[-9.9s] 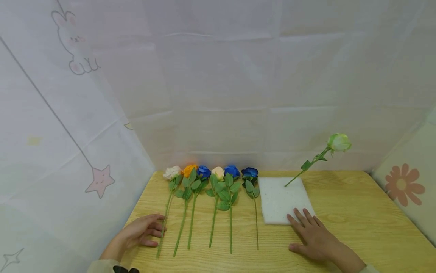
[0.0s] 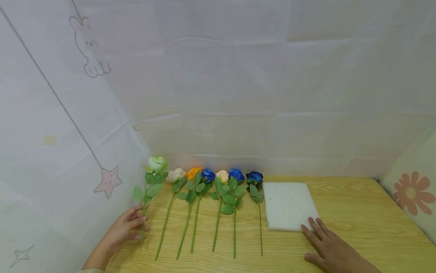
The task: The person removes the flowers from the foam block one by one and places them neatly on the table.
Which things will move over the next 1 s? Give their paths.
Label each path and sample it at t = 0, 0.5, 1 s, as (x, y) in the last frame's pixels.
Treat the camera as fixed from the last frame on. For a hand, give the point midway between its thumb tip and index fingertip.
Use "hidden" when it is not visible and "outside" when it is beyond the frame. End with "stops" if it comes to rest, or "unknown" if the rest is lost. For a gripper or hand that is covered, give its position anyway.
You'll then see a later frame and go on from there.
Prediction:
light green rose: (148, 193) (148, 203) (152, 203)

